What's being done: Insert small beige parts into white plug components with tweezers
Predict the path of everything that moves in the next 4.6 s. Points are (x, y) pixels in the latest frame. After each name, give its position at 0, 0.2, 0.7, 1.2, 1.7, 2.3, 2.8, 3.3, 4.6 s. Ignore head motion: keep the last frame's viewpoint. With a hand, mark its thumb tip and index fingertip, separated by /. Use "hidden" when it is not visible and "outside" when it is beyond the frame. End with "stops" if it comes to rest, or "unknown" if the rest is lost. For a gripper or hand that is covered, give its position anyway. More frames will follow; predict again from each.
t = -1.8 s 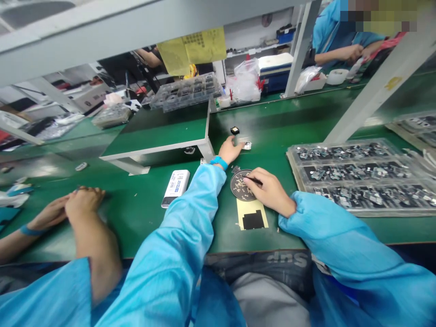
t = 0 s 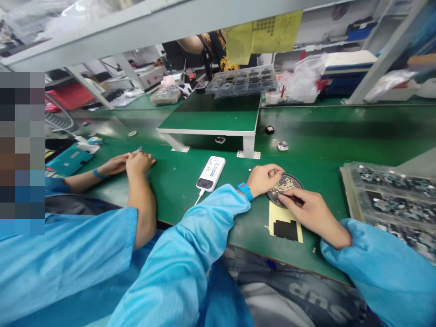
left hand: (282, 172)/(284, 173) (283, 173)/(284, 174) (285, 173)/(282, 171) (283, 171)/(279, 168) stops
right hand: (281, 198)/(281, 200) (281, 197)/(280, 199) (279, 194)/(280, 195) (282, 191)/(281, 190) (282, 191)/(282, 190) (282, 192)/(282, 191) (282, 192)/(282, 191) (280, 195)/(281, 195) (280, 197)/(280, 197)

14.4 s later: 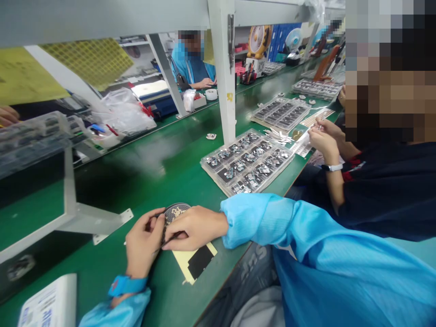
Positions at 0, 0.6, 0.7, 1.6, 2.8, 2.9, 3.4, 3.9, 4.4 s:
black tweezers: (172, 238) (169, 236) (169, 238) (171, 237) (169, 240) (168, 240) (171, 230) (167, 232) (175, 215)
white plug component: (211, 136) (211, 136) (211, 136) (211, 136) (211, 136) (211, 136) (211, 136) (211, 136) (175, 163)
left hand: (166, 216)/(164, 211) (167, 216)/(163, 211) (167, 215)/(164, 211) (166, 215)/(163, 211) (165, 216)/(164, 211) (165, 216)/(164, 211) (164, 212)/(166, 208) (203, 152)/(192, 148) (194, 161)/(190, 158)
right hand: (163, 248)/(169, 244) (162, 246)/(170, 242) (162, 246)/(171, 243) (162, 247)/(172, 244) (164, 246)/(171, 244) (164, 246)/(170, 244) (161, 240)/(155, 240) (162, 242)/(152, 242) (167, 217)/(179, 233)

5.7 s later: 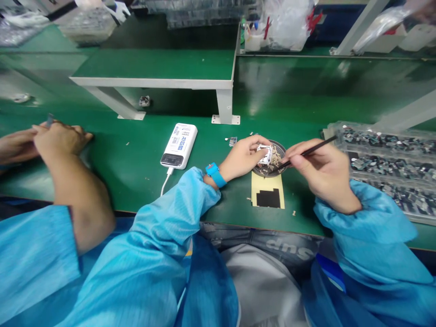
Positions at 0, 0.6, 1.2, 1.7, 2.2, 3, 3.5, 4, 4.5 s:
black tweezers: (305, 153) (311, 147) (308, 148) (310, 151) (312, 146) (306, 145) (304, 145) (320, 143) (358, 126)
white plug component: (265, 153) (265, 154) (265, 155) (266, 151) (269, 147) (266, 145) (268, 146) (268, 138) (273, 145)
left hand: (269, 151)/(272, 147) (270, 153)/(273, 149) (269, 153)/(273, 149) (271, 150)/(275, 145) (269, 143)/(276, 138) (267, 141)/(274, 135) (267, 141)/(275, 135) (259, 134)/(263, 128) (268, 148)/(266, 142)
right hand: (289, 158)/(290, 157) (295, 149)/(295, 147) (290, 152)/(291, 149) (291, 152)/(292, 149) (295, 148)/(296, 147) (293, 147)/(294, 144) (291, 148)/(291, 144) (318, 141)/(305, 151) (344, 128)/(354, 130)

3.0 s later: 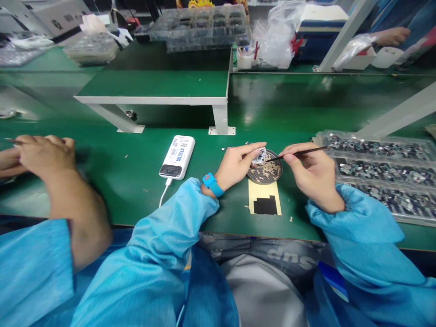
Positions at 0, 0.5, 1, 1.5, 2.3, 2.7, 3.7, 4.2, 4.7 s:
black tweezers: (296, 153) (294, 154) (308, 152) (343, 134) (289, 153) (285, 159) (287, 152) (290, 151) (284, 154)
white plug component: (259, 156) (260, 156) (251, 149) (254, 155) (257, 160) (262, 156) (266, 155) stops
left hand: (261, 150)/(267, 144) (261, 150)/(268, 145) (254, 144)/(257, 138) (263, 156)/(260, 151) (259, 142)/(262, 153) (258, 146)/(264, 147) (272, 164)/(270, 145) (275, 167)/(271, 147) (272, 161)/(270, 148)
right hand: (285, 155)/(286, 153) (283, 157)/(283, 153) (306, 150)/(296, 159) (331, 137)/(340, 138) (267, 158)/(271, 156) (267, 163)/(268, 168) (271, 155)/(270, 161) (272, 158)/(274, 151) (269, 160)/(268, 154)

